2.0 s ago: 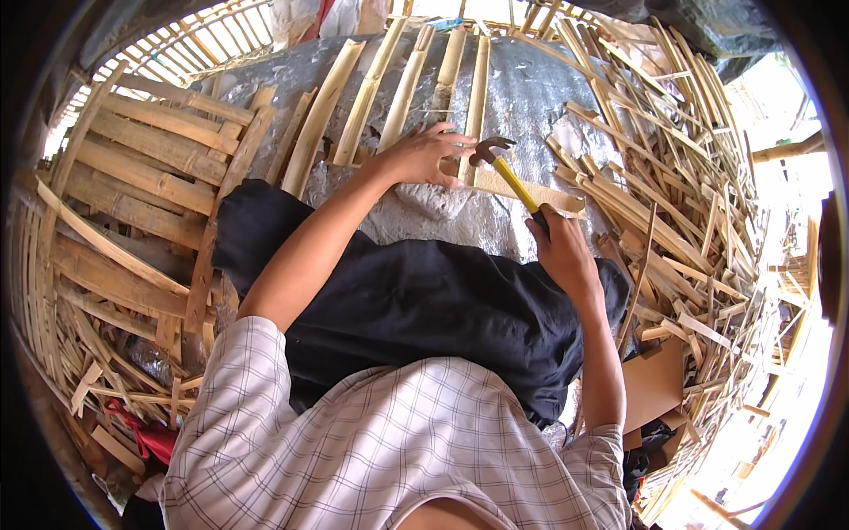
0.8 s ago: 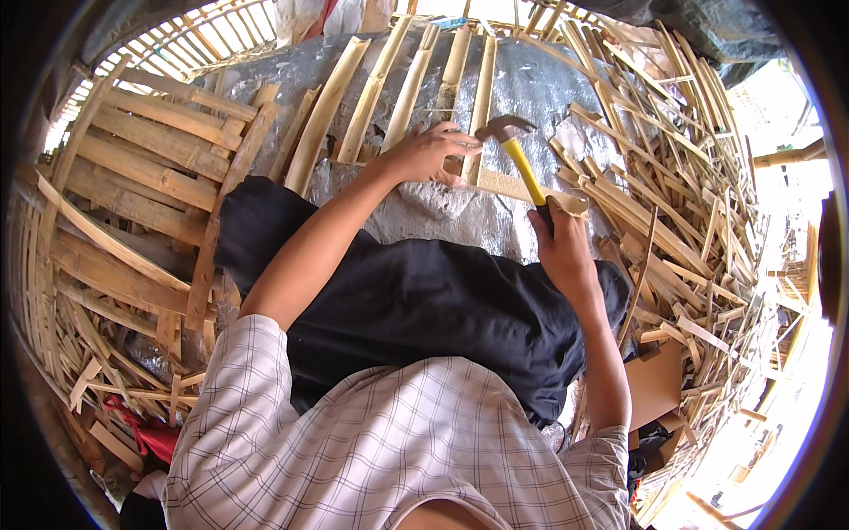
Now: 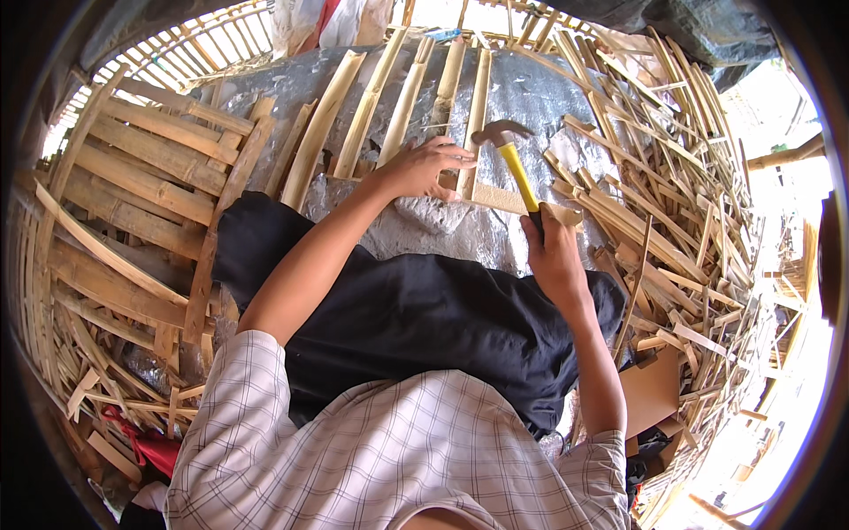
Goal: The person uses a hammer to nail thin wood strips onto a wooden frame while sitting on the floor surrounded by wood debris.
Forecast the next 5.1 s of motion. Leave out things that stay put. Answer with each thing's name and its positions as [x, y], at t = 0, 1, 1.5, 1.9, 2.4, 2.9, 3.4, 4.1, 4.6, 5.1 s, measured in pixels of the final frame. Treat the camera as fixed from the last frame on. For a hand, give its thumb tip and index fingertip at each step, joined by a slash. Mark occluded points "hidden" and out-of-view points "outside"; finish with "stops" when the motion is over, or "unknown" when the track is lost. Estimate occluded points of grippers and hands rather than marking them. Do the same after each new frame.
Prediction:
yellow-handled claw hammer: [520, 179] [511, 198] [514, 191] [524, 158] [512, 175] [513, 175] [528, 153] [541, 167] [539, 186] [514, 203]
right hand: [522, 223]/[531, 219] [526, 234]/[536, 230] [535, 222]/[543, 221] [537, 206]/[545, 206] [539, 203]/[546, 205] [540, 199]/[551, 199] [546, 193]/[558, 195] [539, 217]/[548, 217] [534, 226]/[544, 220] [533, 234]/[542, 228]

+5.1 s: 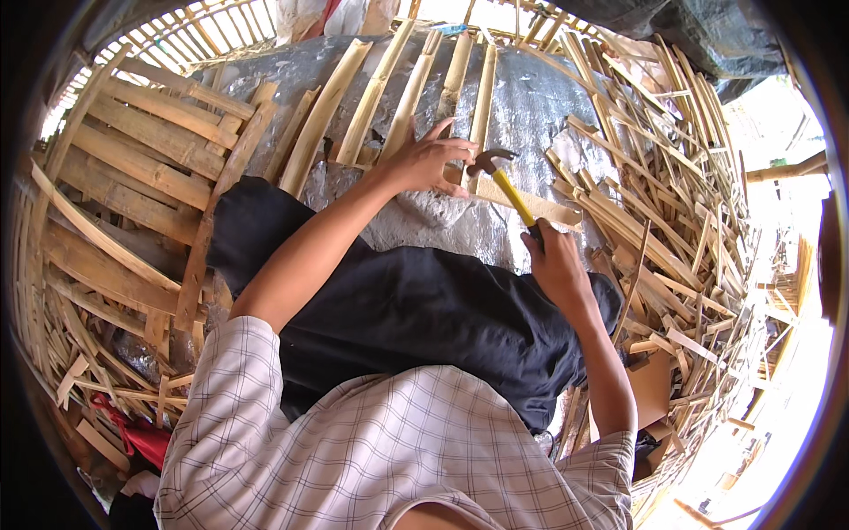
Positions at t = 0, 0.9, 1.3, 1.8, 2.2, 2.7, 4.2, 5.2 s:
yellow-handled claw hammer: [515, 197] [534, 168] [534, 164] [548, 173] [573, 166] [541, 179] [538, 190] [537, 196]
right hand: [533, 230]/[542, 224] [542, 215]/[550, 206] [542, 211]/[551, 203] [536, 220]/[546, 208] [550, 207]/[557, 207] [541, 215]/[549, 216] [529, 229]/[536, 226] [534, 238]/[543, 240]

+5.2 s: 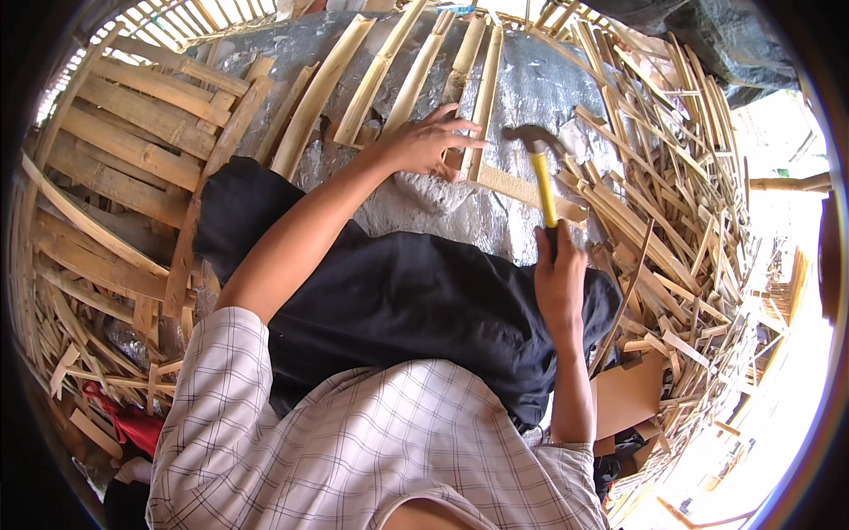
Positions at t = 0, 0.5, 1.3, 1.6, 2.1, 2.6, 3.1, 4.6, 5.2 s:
yellow-handled claw hammer: [544, 189] [584, 186] [544, 187] [525, 178] [557, 201] [504, 205] [575, 184] [603, 190] [550, 178]
slatted bamboo frame: [434, 98] [436, 100] [435, 99] [434, 98] [440, 101] [435, 100] [438, 104] [545, 35] [480, 99]
left hand: [458, 187]/[485, 146] [461, 189]/[479, 137] [453, 192]/[476, 138] [447, 188]/[474, 136] [446, 188]/[480, 138] [450, 185]/[476, 138] [444, 167]/[472, 146] outside [409, 53]/[414, 54]
right hand: [539, 234]/[547, 236] [551, 221]/[563, 213] [529, 223]/[540, 221] [520, 228]/[532, 221] [525, 232]/[539, 226] [508, 241]/[520, 239] [549, 207]/[548, 226] [576, 217]/[571, 232] [536, 212]/[532, 227]

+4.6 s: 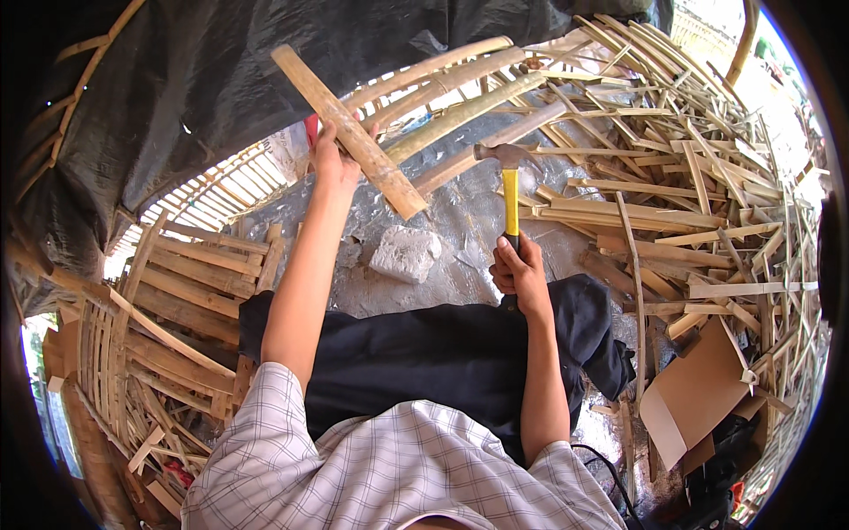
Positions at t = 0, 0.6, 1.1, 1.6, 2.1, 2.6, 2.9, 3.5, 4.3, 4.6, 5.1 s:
yellow-handled claw hammer: [511, 203] [475, 222] [445, 252] [439, 244] [413, 235] [389, 215] [442, 234] [430, 193] [448, 212] [444, 241] [501, 244]
slatted bamboo frame: [418, 119] [422, 192] [439, 211] [437, 210] [442, 208] [437, 206] [437, 207] [437, 209] [439, 205] stops
left hand: [328, 123]/[338, 115] [352, 187]/[360, 185] [380, 209]/[380, 208] [389, 209]/[387, 207] [396, 203]/[399, 200] [394, 205]/[394, 201] [395, 205]/[390, 200] [390, 207]/[393, 201] [394, 207]/[392, 200] [394, 205]/[394, 199] [386, 190]/[400, 187]
right hand: [499, 239]/[506, 254] [477, 255]/[483, 269] [456, 274]/[464, 293] [448, 274]/[459, 276] [439, 250]/[444, 234] [417, 234]/[424, 219] [460, 250]/[474, 241] [437, 236]/[450, 227] [455, 250]/[469, 257] [458, 266]/[472, 272] [507, 275]/[515, 294]

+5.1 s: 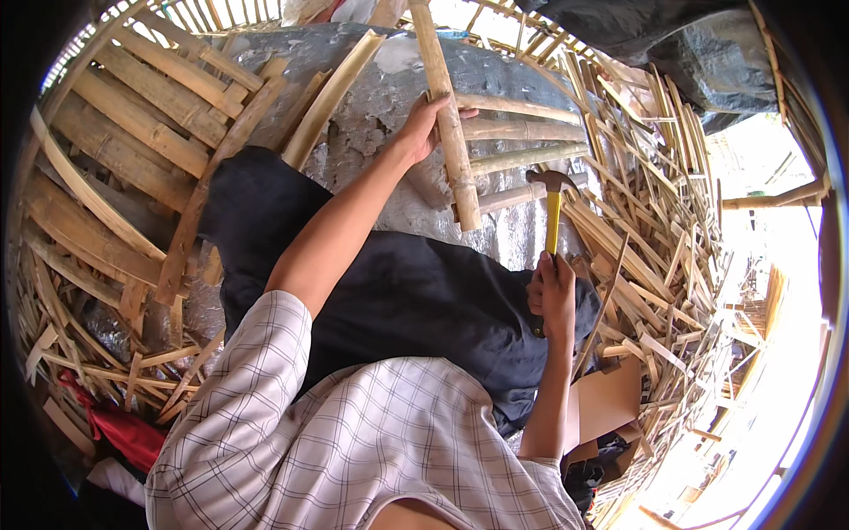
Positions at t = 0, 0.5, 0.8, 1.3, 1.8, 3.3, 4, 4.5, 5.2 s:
yellow-handled claw hammer: [552, 224] [548, 242] [491, 194] [502, 163] [485, 183] [495, 201] [521, 203] [492, 182] [506, 170]
slatted bamboo frame: [497, 143] [488, 160] [486, 160] [492, 159] [496, 162] [494, 156] [511, 171] stops
left hand: [449, 95]/[461, 100] [435, 134]/[431, 135] [438, 135]/[430, 134] [442, 140]/[435, 136] [446, 139]/[440, 136] [412, 97]/[423, 110] [440, 110]/[435, 103] [438, 111]/[431, 107] [438, 114]/[426, 106]
right hand: [545, 253]/[542, 273] [538, 271]/[536, 288] [506, 228]/[518, 229] [513, 204]/[526, 194] [503, 214]/[514, 206] [498, 233]/[507, 241] [528, 237]/[537, 236] [518, 207]/[528, 198] [515, 209]/[523, 203]

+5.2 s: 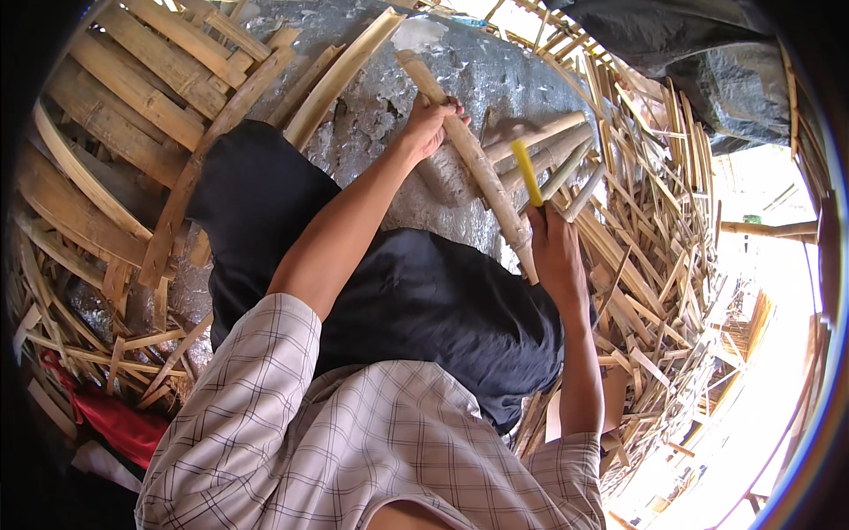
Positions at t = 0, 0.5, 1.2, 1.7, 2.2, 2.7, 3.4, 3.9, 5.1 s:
yellow-handled claw hammer: [527, 174] [512, 197] [496, 207] [433, 252] [431, 255] [432, 270] [517, 244] [558, 338] [552, 244]
slatted bamboo frame: [527, 175] [526, 176] [516, 172] [551, 140] [578, 62] [440, 95] stops
wide split bamboo strip: [338, 76] [338, 76] [338, 76] [338, 76] [338, 76] [338, 76] [338, 76] [338, 76] [322, 33]
left hand: [460, 105]/[449, 94] [460, 105]/[456, 100] [450, 101]/[449, 97] [542, 40]/[522, 47] [628, 168]/[623, 156] [506, 182]/[506, 166] [532, 109]/[560, 82] [374, 24]/outside [334, 21]/[319, 10]
right hand: [531, 215]/[539, 209] [513, 228]/[518, 234] [486, 242]/[489, 256] [442, 290]/[448, 299] [437, 289]/[443, 295] [430, 290]/[437, 297] [496, 254]/[502, 267] [498, 369]/[491, 372] [522, 287]/[520, 291]

